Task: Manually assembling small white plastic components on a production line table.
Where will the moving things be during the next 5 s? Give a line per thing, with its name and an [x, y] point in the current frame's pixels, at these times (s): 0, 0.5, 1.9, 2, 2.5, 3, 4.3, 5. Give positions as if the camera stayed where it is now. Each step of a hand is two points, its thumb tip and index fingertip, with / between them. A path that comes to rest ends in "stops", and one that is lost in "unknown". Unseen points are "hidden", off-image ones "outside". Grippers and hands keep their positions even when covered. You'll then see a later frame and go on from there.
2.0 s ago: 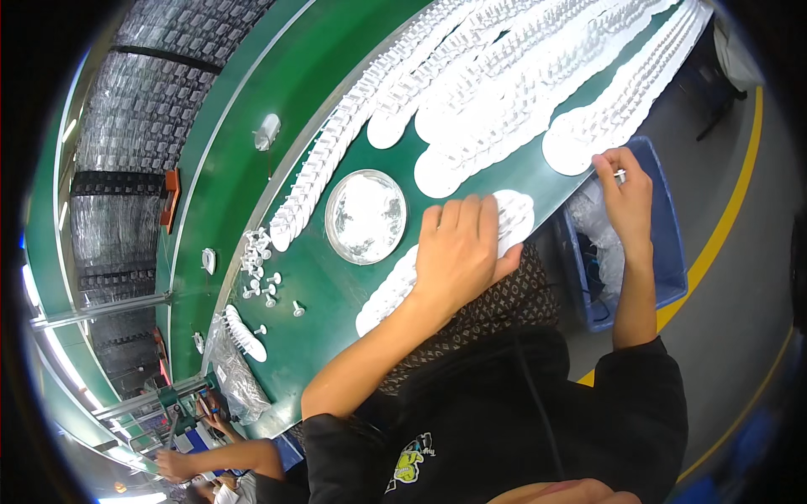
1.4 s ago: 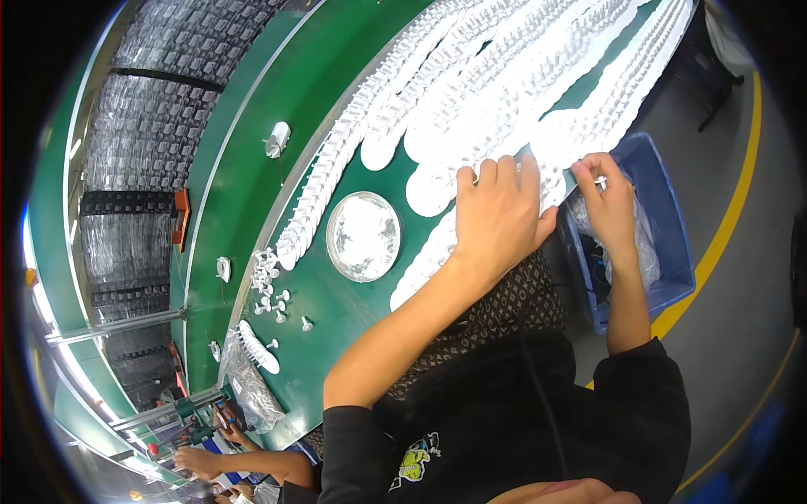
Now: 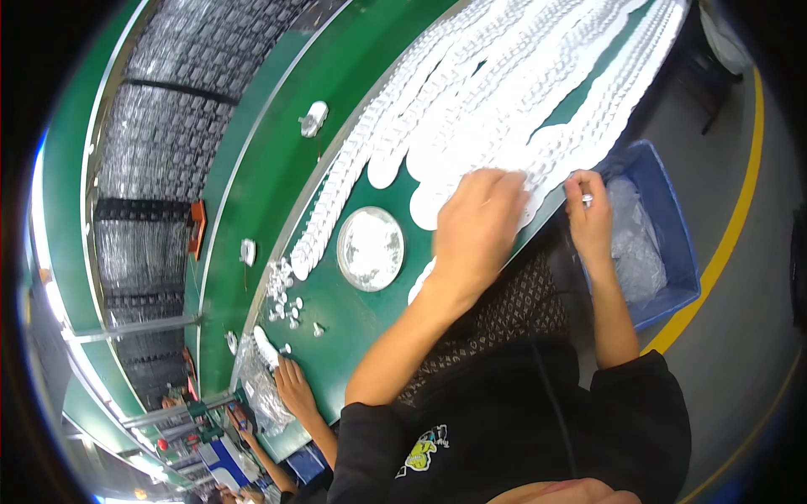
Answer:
long row of overlapping white discs: [464, 234] [484, 247] stops
short row of overlapping white discs: [266, 348] [266, 348] [336, 383] [338, 379] [353, 343] stops
handful of small white plastic pegs: [588, 199] [511, 331] [415, 356] [419, 354] [419, 360] [412, 365] hidden [484, 358]
white plastic peg with round head: hidden hidden hidden hidden hidden hidden [336, 403] [358, 209]
left hand: [522, 203]/[515, 184] [373, 354]/[368, 338] [324, 363]/[302, 347] [336, 364]/[315, 347] [391, 356]/[384, 328] [391, 343]/[364, 319] [372, 346]/[385, 347] [488, 373]/[498, 378]
right hand: [570, 182]/[573, 182] [494, 341]/[501, 343] [406, 364]/[417, 362] [410, 362]/[419, 362] [406, 364]/[417, 368] [398, 374]/[411, 375] [346, 408]/[327, 382] [363, 209]/[357, 204]

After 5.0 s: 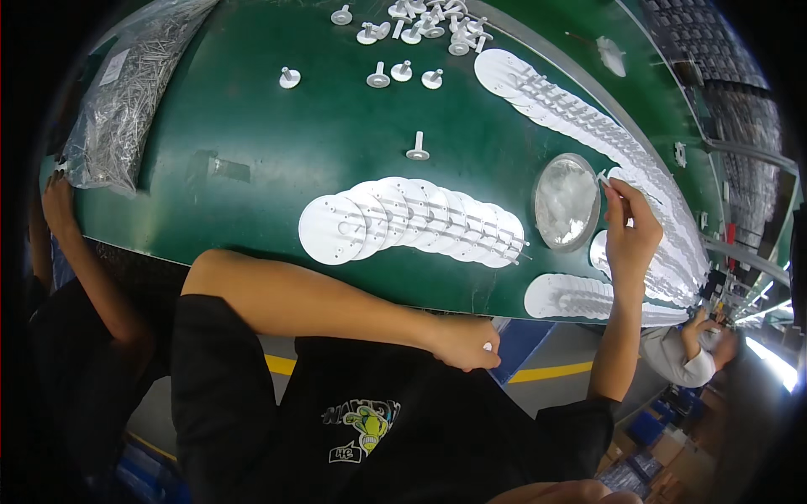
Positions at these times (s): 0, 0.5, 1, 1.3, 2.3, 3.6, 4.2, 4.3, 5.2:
handful of small white plastic pegs: [488, 346] [484, 353] [486, 350] [491, 349] [513, 346] hidden hidden hidden hidden
white plastic peg with round head: [604, 180] [587, 187] [598, 181] [596, 193] [538, 258] hidden hidden hidden hidden
white plastic peg with round head: hidden hidden hidden hidden hidden [538, 309] [588, 161] [586, 167] [598, 217]
left hand: [496, 367]/[480, 369] [490, 369]/[475, 369] [493, 369]/[475, 372] [497, 367]/[484, 370] [530, 368]/[511, 375] [543, 322]/[537, 335] [535, 331]/[530, 340] [535, 332]/[528, 343] [517, 334]/[523, 345]
right hand: [610, 193]/[612, 184] [596, 195]/[594, 185] [604, 189]/[610, 184] [603, 203]/[608, 199] [547, 271]/[554, 256] [540, 313]/[549, 305] [596, 176]/[598, 168] [593, 175]/[593, 166] [604, 224]/[609, 219]

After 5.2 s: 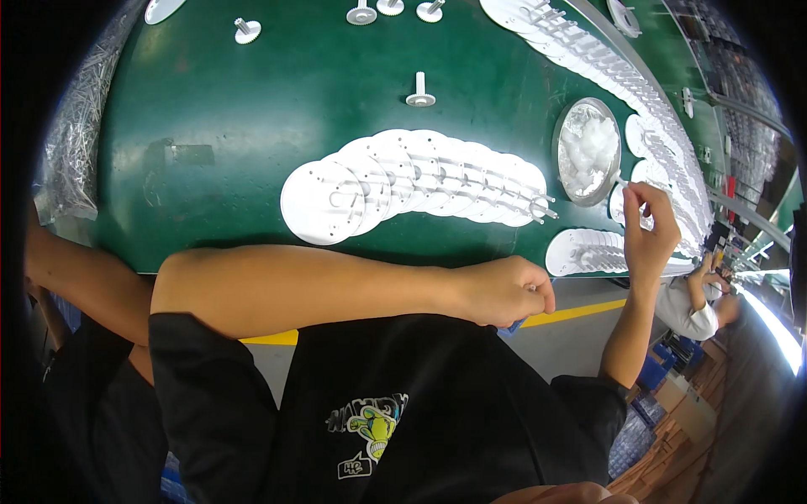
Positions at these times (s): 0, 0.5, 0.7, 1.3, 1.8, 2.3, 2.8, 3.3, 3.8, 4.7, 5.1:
handful of small white plastic pegs: hidden [529, 293] [536, 290] [536, 295] [537, 300] [530, 298] hidden hidden hidden hidden [529, 318]
white plastic peg with round head: [622, 183] [609, 185] [608, 208] [560, 210] [544, 214] hidden hidden hidden hidden hidden hidden
white plastic peg with round head: hidden hidden hidden hidden hidden [536, 297] [627, 141] [607, 138] [624, 179] [624, 194] [564, 212]
right hand: [628, 191]/[633, 187] [619, 208]/[617, 195] [617, 214]/[626, 205] [573, 221]/[580, 211] [563, 232]/[567, 211] [544, 320]/[547, 305] [635, 157]/[639, 150] [613, 144]/[617, 138] [631, 192]/[635, 189] [629, 204]/[633, 196] [583, 223]/[587, 214]

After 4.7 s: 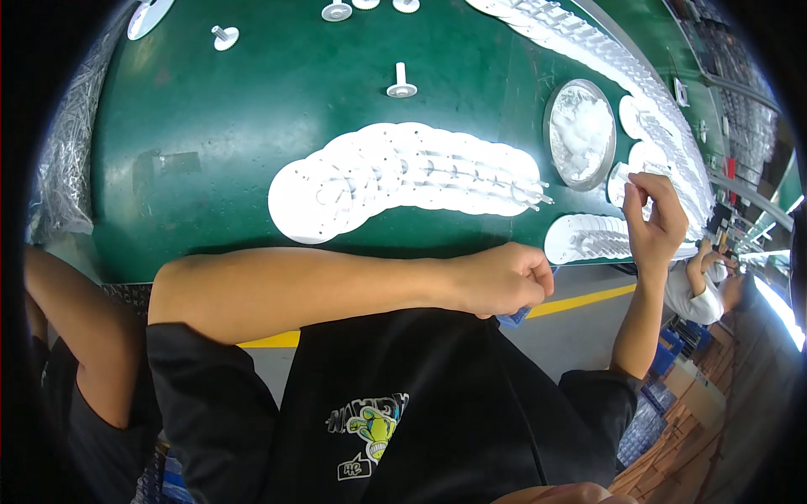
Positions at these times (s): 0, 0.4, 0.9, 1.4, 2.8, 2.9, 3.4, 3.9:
white plastic peg with round head: [624, 176] [563, 195] [531, 195] [529, 189] hidden hidden hidden hidden
white plastic peg with round head: hidden hidden hidden hidden [618, 120] [609, 109] [600, 122] [620, 134]
right hand: [630, 186]/[634, 178] [583, 206]/[587, 196] [549, 207]/[552, 197] [545, 205]/[553, 188] [625, 138]/[628, 127] [620, 126]/[623, 117] [610, 130]/[611, 122] [624, 149]/[632, 143]

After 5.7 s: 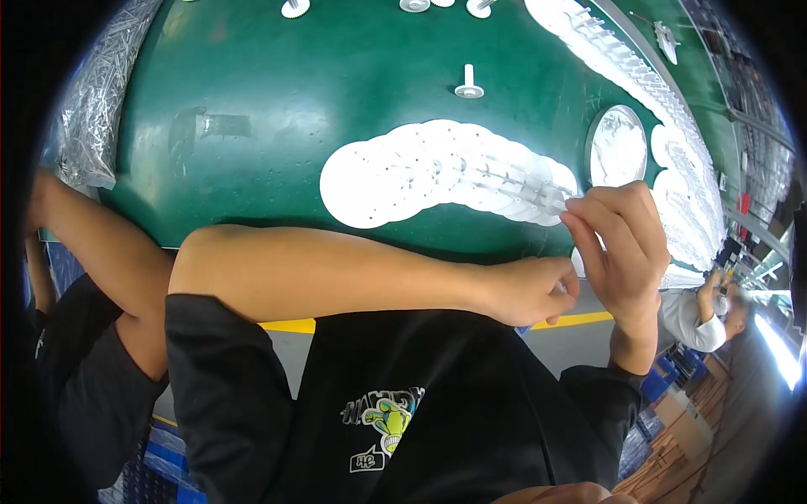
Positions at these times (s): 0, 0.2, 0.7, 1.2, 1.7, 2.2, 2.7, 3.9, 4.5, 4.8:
white plastic peg with round head: hidden hidden hidden hidden hidden [556, 295] [561, 293] [640, 241] [644, 137] [642, 145]
left hand: [568, 299]/[568, 293] [567, 307]/[568, 301] [568, 308]/[570, 298] [565, 310]/[569, 300] [565, 309]/[573, 293] [561, 309]/[571, 286] [564, 312]/[579, 276] [568, 311]/[566, 307] [558, 324]/[558, 316] [560, 324]/[560, 315]
right hand: [574, 218]/[583, 206] [572, 218]/[585, 201] [562, 223]/[574, 206] [567, 223]/[580, 206] [572, 232]/[583, 199] [585, 255]/[606, 231] [571, 300]/[579, 277] [637, 244]/[646, 243] [649, 146]/[653, 142] [647, 152]/[650, 148]

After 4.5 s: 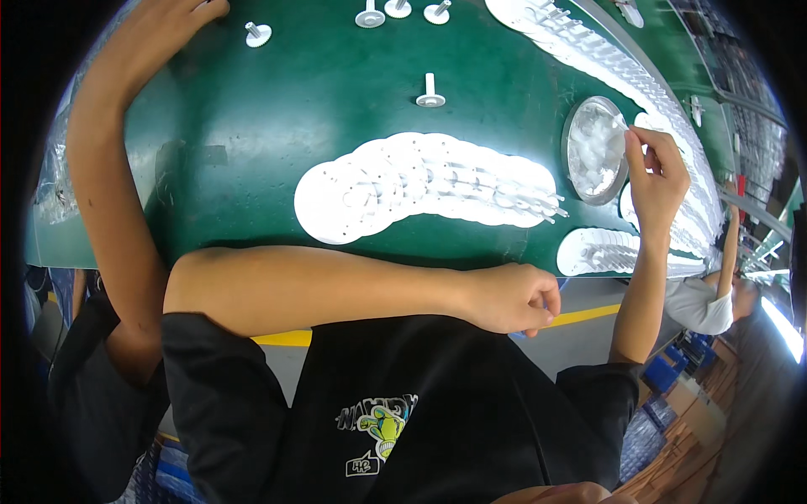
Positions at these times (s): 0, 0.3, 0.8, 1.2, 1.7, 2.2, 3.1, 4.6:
white plastic peg with round head: [624, 127] [623, 135] [629, 130] [630, 181] [620, 184] [616, 192] [516, 191] hidden
left hand: [547, 324]/[548, 316] [550, 324]/[551, 315] [547, 327]/[548, 318] [549, 327]/[540, 324] [548, 327]/[545, 319] [538, 312]/[544, 318] [548, 313]/[549, 312] [564, 287]/[556, 284]
right hand: [630, 136]/[634, 131] [629, 142]/[632, 137] [635, 145]/[639, 143] [638, 191]/[638, 190] [624, 197]/[627, 193] [618, 199]/[626, 195] [528, 219]/[536, 195] [556, 309]/[569, 302]

